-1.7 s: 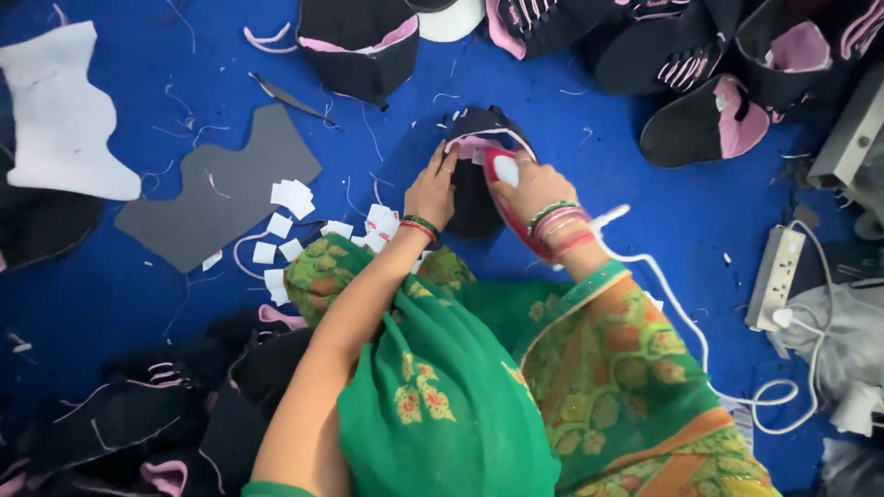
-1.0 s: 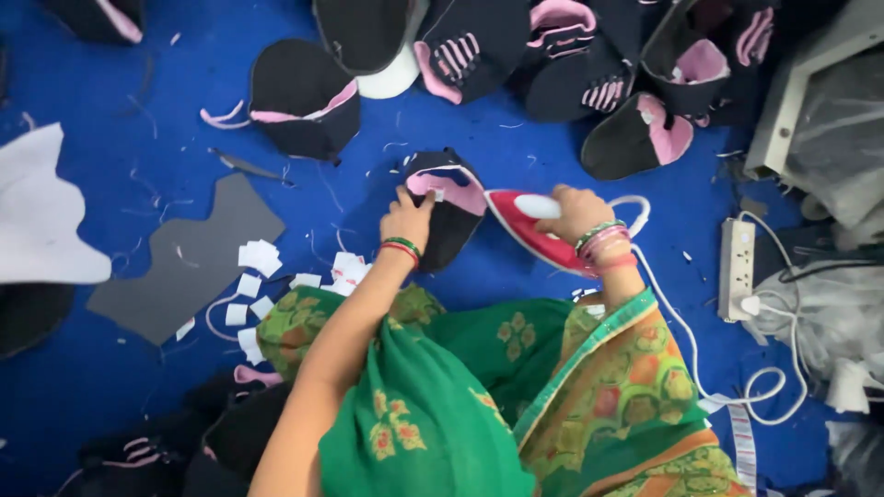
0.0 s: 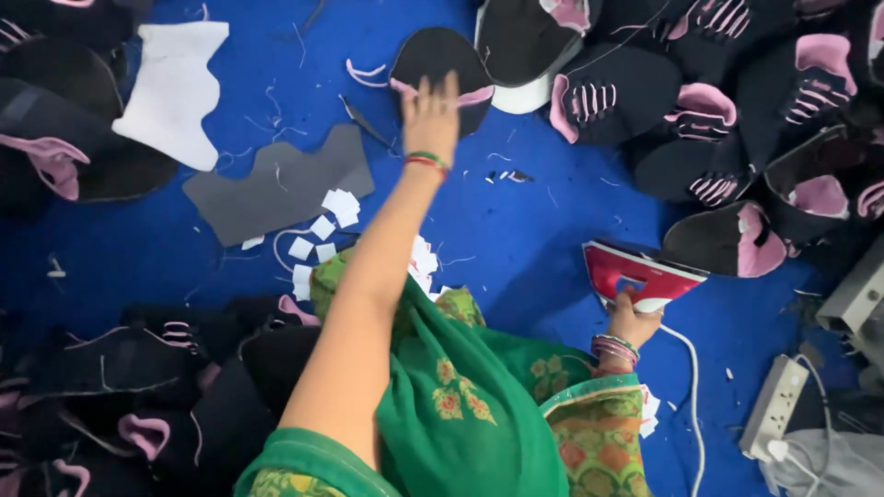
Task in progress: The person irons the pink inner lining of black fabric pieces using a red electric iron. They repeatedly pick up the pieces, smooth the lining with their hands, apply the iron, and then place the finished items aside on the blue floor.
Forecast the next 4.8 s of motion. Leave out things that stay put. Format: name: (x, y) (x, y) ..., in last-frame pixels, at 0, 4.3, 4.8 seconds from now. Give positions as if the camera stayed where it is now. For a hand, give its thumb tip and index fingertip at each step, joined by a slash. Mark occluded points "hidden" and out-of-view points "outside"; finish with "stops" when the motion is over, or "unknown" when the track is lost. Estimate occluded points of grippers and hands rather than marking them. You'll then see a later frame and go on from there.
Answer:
right hand: (619, 293)/(635, 286) (505, 276)/(505, 268) (503, 278)/(503, 269)

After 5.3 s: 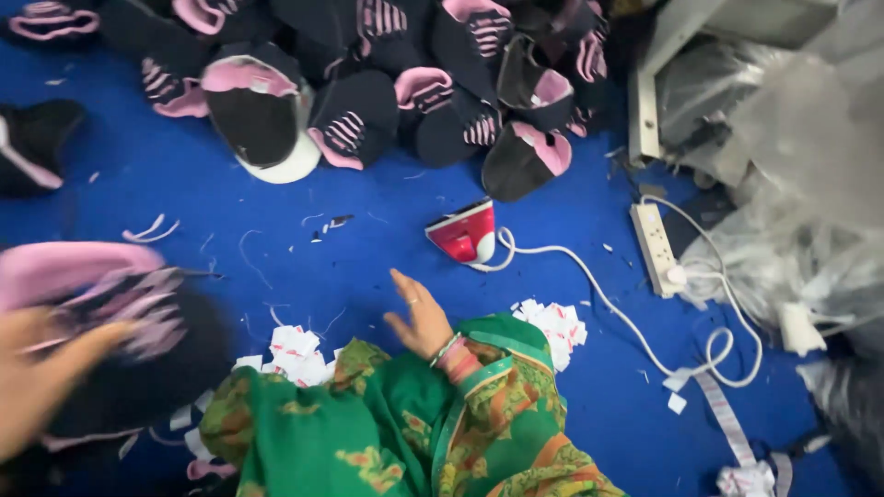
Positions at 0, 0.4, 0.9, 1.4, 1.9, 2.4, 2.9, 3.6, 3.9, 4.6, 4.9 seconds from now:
black shoe upper with pink lining: (117, 331) (347, 271) (369, 286) (361, 288) (364, 290) (365, 296) (365, 296) (365, 296) (366, 290) stops
small white label: hidden hidden hidden hidden hidden hidden hidden (349, 292) (358, 275) stops
left hand: (136, 344)/(161, 320) (366, 246)/(328, 247) (310, 286)/(323, 268) (338, 308)/(345, 274) (311, 297)/(322, 280) (294, 346)/(299, 342) (303, 350)/(300, 349) (340, 286)/(340, 281) (347, 274)/(350, 266) (348, 277)/(348, 264) (357, 305)/(356, 278)
right hand: (387, 323)/(393, 277) (352, 349)/(364, 272) (397, 310)/(394, 290) (399, 328)/(400, 323) (409, 322)/(409, 313) (418, 310)/(411, 306) (411, 317)/(406, 313) (393, 304)/(390, 296) (380, 321)/(372, 286) (378, 321)/(362, 275) (379, 322)/(367, 276)

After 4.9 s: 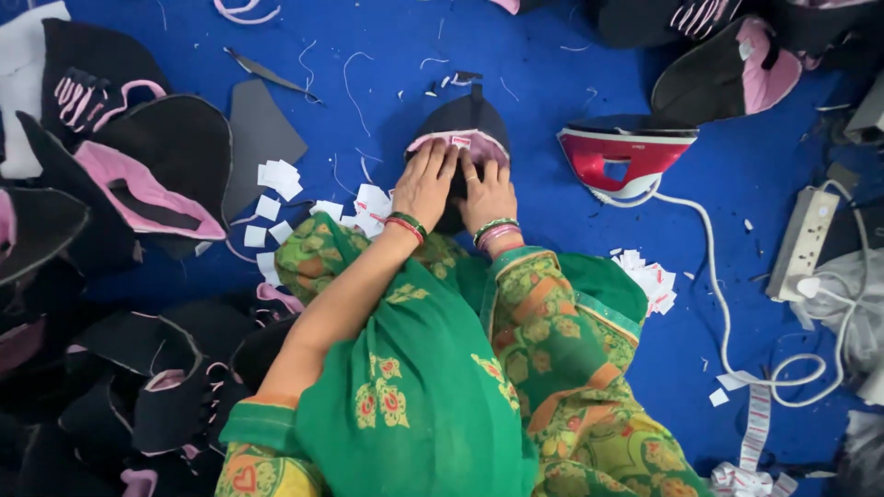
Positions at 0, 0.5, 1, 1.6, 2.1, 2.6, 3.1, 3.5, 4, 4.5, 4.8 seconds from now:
red electric iron: (624, 160) (624, 160) (624, 160) (624, 160) (624, 160) (614, 132) (523, 179) (529, 169) (532, 178) (507, 174) (503, 183)
right hand: (456, 203)/(464, 148) (453, 203)/(463, 146) (448, 204)/(460, 147) (457, 196)/(468, 146) (608, 204)/(618, 202) (599, 158)/(615, 147) (492, 181)/(516, 150) (491, 173)/(515, 149) (513, 165)/(545, 144) (475, 164)/(501, 141) (482, 169)/(513, 143)

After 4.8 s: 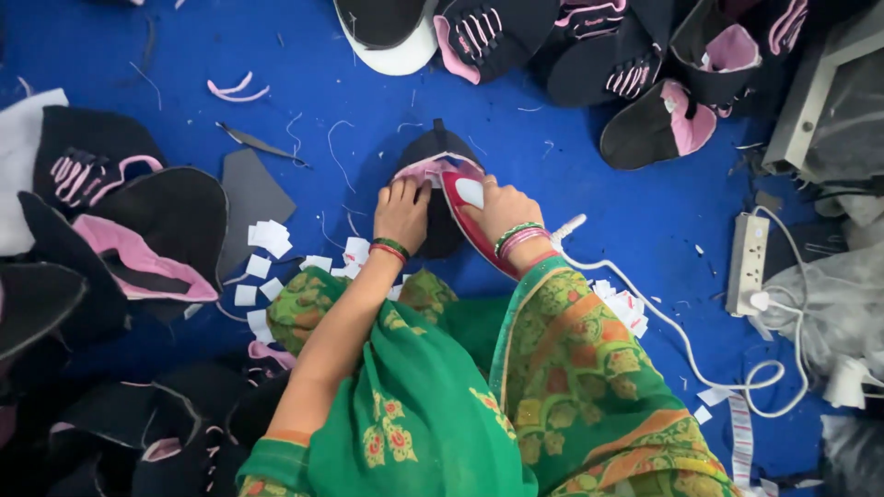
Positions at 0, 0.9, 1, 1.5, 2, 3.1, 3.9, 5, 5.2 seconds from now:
red electric iron: (483, 218) (457, 205) (470, 220) (485, 218) (478, 205) (576, 202) (559, 196) stops
black shoe upper with pink lining: (153, 235) (153, 235) (153, 235) (153, 235) (153, 235) (153, 235) (85, 278) (444, 178) (445, 173)
left hand: (420, 206)/(425, 180) (407, 222)/(405, 183) (406, 220)/(406, 182) (403, 218)/(407, 179) (404, 214)/(407, 177) (423, 173)/(438, 164) (107, 216)/(61, 194) (427, 210)/(445, 169) (431, 220)/(450, 172)
right hand: (462, 207)/(489, 182) (438, 194)/(460, 177) (443, 214)/(462, 196) (455, 203)/(478, 192) (444, 197)/(466, 183) (561, 223)/(589, 215) (487, 270)/(480, 270) (617, 321)/(617, 315) (627, 313)/(628, 308)

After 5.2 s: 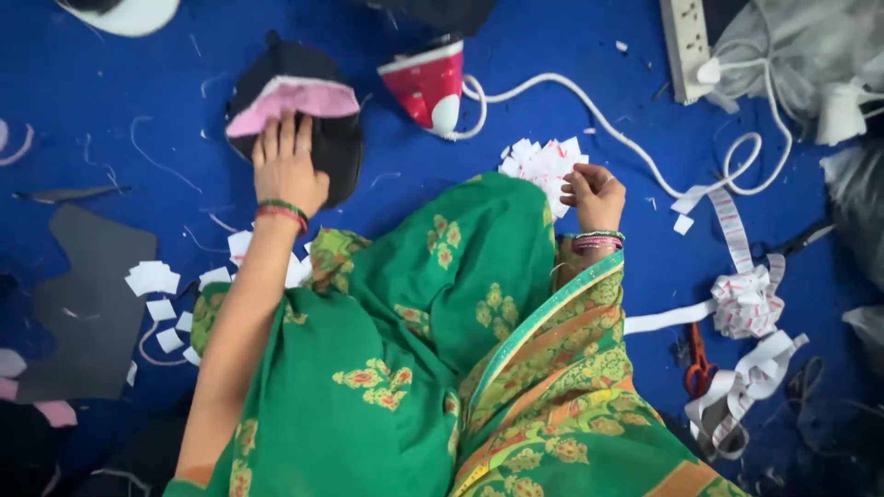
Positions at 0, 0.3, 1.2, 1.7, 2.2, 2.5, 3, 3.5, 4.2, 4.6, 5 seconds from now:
black shoe upper with pink lining: (298, 121) (294, 109) (312, 118) (308, 158) (319, 156) (324, 167) (332, 150) (318, 162) (316, 155) stops
small white label: hidden hidden hidden hidden hidden (571, 167) (562, 132) (317, 170) (308, 132) (307, 125) hidden
left hand: (319, 176)/(307, 115) (319, 165)/(301, 105) (328, 166)/(314, 109) (328, 209)/(318, 160) (322, 212)/(330, 164) (319, 216)/(335, 172) (352, 200)/(359, 171) (320, 179)/(322, 188) (309, 138)/(302, 133) (315, 174)/(306, 135) (310, 174)/(302, 134)
right hand: (573, 172)/(574, 165) (515, 32)/outside outside (605, 164)/(607, 157) (572, 182)/(583, 180) (569, 170)/(583, 165) (565, 138)/(567, 138) (345, 182)/(342, 165) (352, 179)/(320, 140) (340, 171)/(318, 134) (341, 167)/(316, 129)

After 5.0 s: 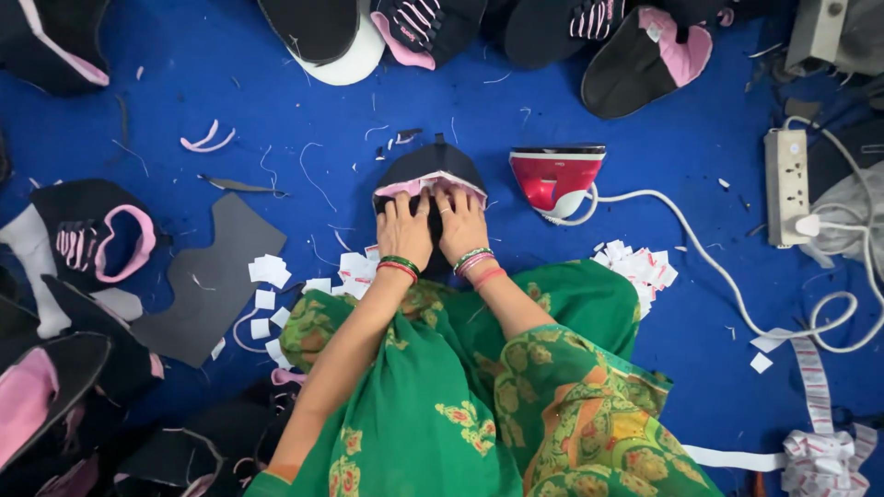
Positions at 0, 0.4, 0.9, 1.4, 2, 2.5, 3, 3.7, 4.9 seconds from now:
red electric iron: (555, 179) (555, 179) (555, 179) (555, 179) (541, 164) (477, 224) (481, 198) (466, 228) (444, 206)
black shoe upper with pink lining: (430, 204) (430, 204) (429, 203) (430, 200) (427, 205) (421, 203) (422, 202) (416, 203) (411, 200)
small white label: hidden hidden hidden (423, 180) (415, 189) (391, 197) (391, 197) (391, 197) hidden
left hand: (420, 224)/(423, 188) (423, 221)/(424, 186) (427, 222)/(423, 184) (431, 220)/(423, 182) (428, 219)/(423, 185) (426, 219)/(419, 188) (426, 214)/(416, 185) (407, 225)/(375, 184) (408, 226)/(378, 185)
right hand: (446, 223)/(436, 187) (444, 213)/(435, 182) (450, 213)/(432, 181) (492, 228)/(497, 213) (526, 179)/(562, 156) (456, 229)/(464, 191) (445, 199)/(458, 175) (434, 221)/(443, 199) (409, 199)/(423, 180)

